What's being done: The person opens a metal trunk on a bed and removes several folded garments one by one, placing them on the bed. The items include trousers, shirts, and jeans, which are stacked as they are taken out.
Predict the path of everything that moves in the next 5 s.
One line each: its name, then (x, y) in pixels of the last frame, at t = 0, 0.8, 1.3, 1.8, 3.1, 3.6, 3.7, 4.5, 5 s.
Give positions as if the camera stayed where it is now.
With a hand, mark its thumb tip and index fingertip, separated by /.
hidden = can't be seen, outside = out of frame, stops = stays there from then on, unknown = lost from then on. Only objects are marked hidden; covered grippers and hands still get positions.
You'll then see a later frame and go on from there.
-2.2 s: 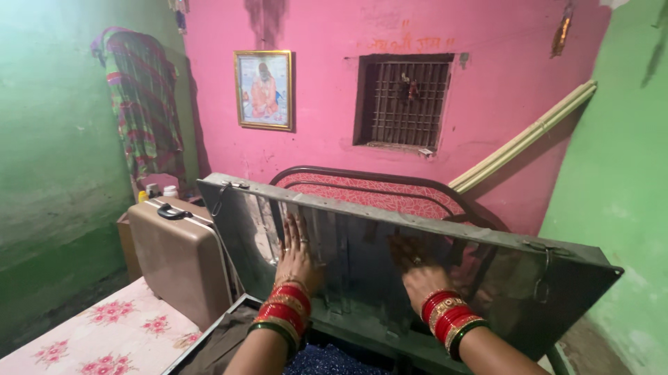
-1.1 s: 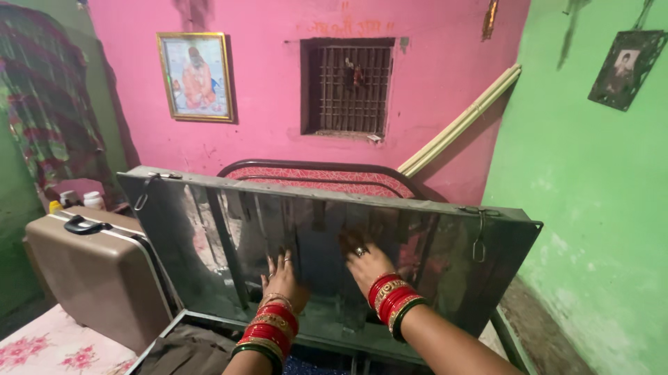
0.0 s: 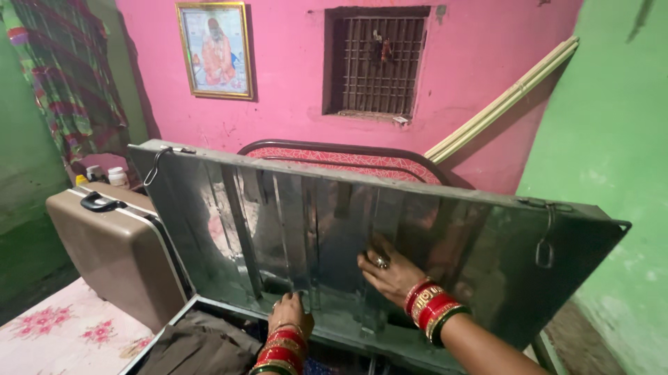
metal trunk lid: (344, 260) (363, 255) (356, 253) (352, 252) (352, 244) (357, 245) (358, 244) (354, 240) (352, 234)
left hand: (307, 316)/(298, 295) (316, 275)/(295, 256) (303, 251)/(292, 253) (314, 255)/(290, 248) (316, 251)/(290, 244) (316, 250)/(291, 241) (316, 252)/(292, 241) (315, 252)/(292, 243) (313, 253)/(290, 248)
right hand: (376, 281)/(367, 268) (380, 271)/(377, 258) (378, 273)/(376, 259) (374, 310)/(373, 295) (401, 324)/(409, 333) (402, 324)/(407, 331) (402, 326)/(406, 329) (397, 318)/(405, 332) (400, 325)/(399, 328)

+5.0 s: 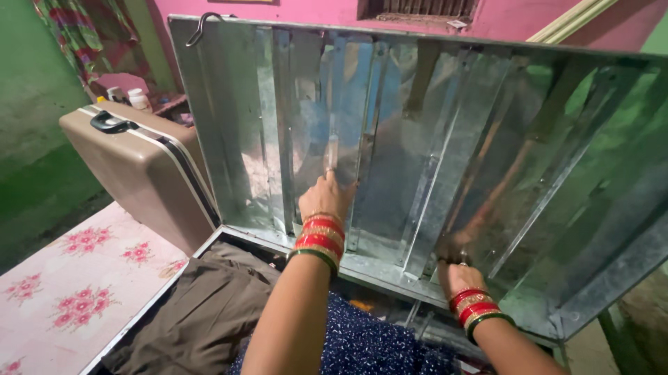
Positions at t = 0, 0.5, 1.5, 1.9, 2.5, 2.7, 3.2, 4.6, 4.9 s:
metal trunk lid: (402, 167) (396, 160) (409, 160) (405, 154) (408, 163) (407, 165) (399, 173) (386, 228) (384, 232)
left hand: (357, 186)/(330, 179) (353, 266)/(307, 241) (372, 272)/(336, 242) (385, 267)/(336, 233) (336, 254)/(308, 212) (340, 257)/(312, 215) (337, 264)/(320, 213) (335, 242)/(319, 239) (336, 243)/(317, 239)
right hand: (447, 268)/(444, 270) (451, 275)/(449, 269) (455, 276)/(453, 264) (443, 268)/(444, 265) (452, 280)/(447, 264) (453, 284)/(449, 264) (452, 265)/(451, 265) (459, 316)/(442, 300) (458, 314)/(440, 302)

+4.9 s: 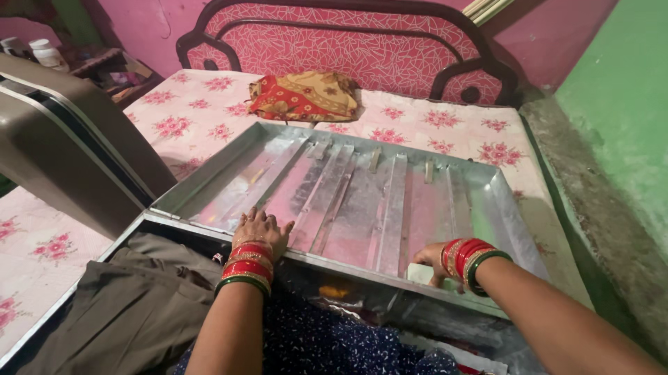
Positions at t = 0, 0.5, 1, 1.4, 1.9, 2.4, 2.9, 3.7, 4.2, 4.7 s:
metal trunk lid: (350, 203) (344, 215) (344, 220) (354, 221) stops
left hand: (291, 221)/(271, 216) (291, 226)/(272, 221) (287, 223)/(271, 216) (279, 225)/(265, 227) (287, 257)/(263, 232) outside/(155, 346) outside outside outside outside
right hand: (435, 289)/(416, 275) (435, 291)/(411, 278) (433, 286)/(417, 271) (409, 270)/(406, 259) (386, 271)/(384, 261) (370, 346)/(371, 335) outside outside outside outside

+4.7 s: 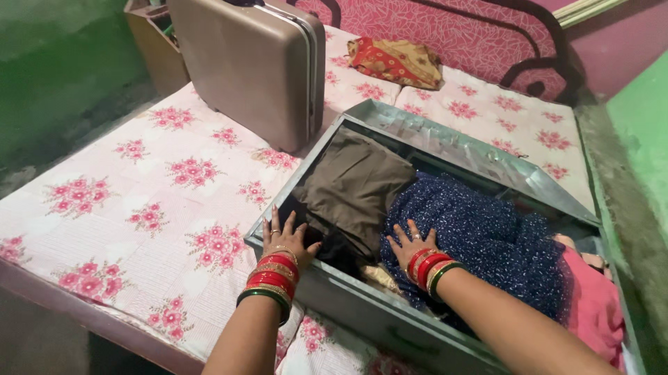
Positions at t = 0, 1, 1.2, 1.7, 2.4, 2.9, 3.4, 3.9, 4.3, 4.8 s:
folded dark grey-brown trousers: (353, 187) (353, 187) (353, 187) (353, 187) (355, 188) (352, 196) (330, 201) (339, 192) (300, 134) (208, 173)
left hand: (321, 246)/(305, 223) (318, 237)/(294, 221) (318, 234)/(294, 219) (346, 230)/(321, 201) (344, 247)/(320, 197) (330, 198)/(310, 202) (336, 204)/(292, 197) (321, 169)/(303, 145) (259, 113)/(268, 104) (142, 166)/(157, 164)
right hand: (419, 279)/(391, 238) (365, 231)/(364, 216) (374, 262)/(372, 246) (344, 222)/(333, 201) (386, 184)/(398, 167) (370, 212)/(358, 191) (365, 242)/(348, 224) (363, 177)/(363, 188) (354, 119)/(329, 143) (254, 140)/(274, 153)

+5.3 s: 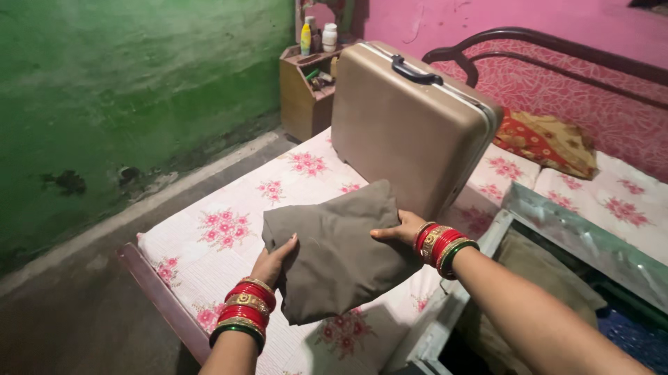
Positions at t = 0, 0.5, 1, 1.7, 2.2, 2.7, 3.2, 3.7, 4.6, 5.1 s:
folded dark grey-brown trousers: (336, 252) (315, 258) (309, 280) (291, 276) stops
folded olive green trousers: (532, 297) (532, 297) (532, 297) (532, 297) (532, 297) (532, 297) (532, 297) (521, 321) (557, 348) (530, 324)
left hand: (293, 236)/(296, 234) (280, 262)/(272, 268) (286, 274)/(279, 279) (352, 262)/(341, 250) (451, 304)/(436, 286) (463, 342)/(451, 313) (465, 343)/(453, 313) (455, 345)/(448, 316) (458, 348)/(450, 320) (461, 351)/(451, 321)
right hand: (372, 232)/(372, 223) (348, 241)/(350, 210) (356, 275)/(353, 251) (438, 269)/(434, 262) (523, 311)/(520, 290) (533, 368)/(522, 316) (531, 304)/(534, 280) (510, 286)/(538, 252) (528, 328)/(518, 272) (510, 295)/(525, 265)

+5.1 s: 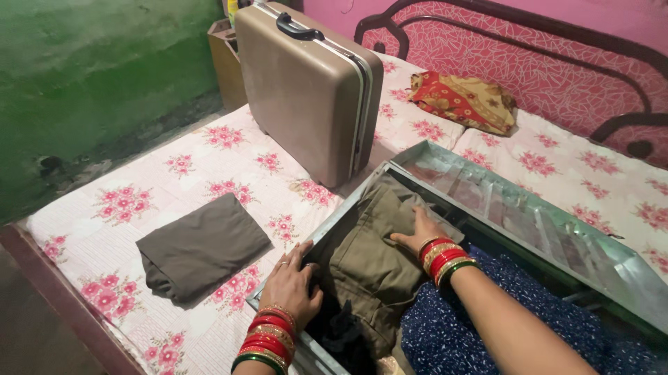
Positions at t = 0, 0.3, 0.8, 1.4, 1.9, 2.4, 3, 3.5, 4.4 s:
folded olive green trousers: (378, 255) (378, 254) (386, 264) (318, 194) (192, 207) (175, 245) (194, 251) (200, 246) (182, 251)
left hand: (319, 290)/(317, 263) (320, 289)/(317, 264) (333, 299)/(315, 249) (293, 206)/(259, 186) (155, 209)/(176, 216) (127, 253)/(127, 250) (150, 256)/(145, 245) (167, 236)/(132, 239) (279, 236)/(256, 219)
right hand: (392, 238)/(409, 208) (396, 245)/(408, 238) (429, 237)/(422, 226) (329, 134)/(325, 123) (211, 132)/(224, 145) (219, 186)/(228, 190) (242, 204)/(256, 199) (240, 205)/(252, 192) (353, 196)/(359, 191)

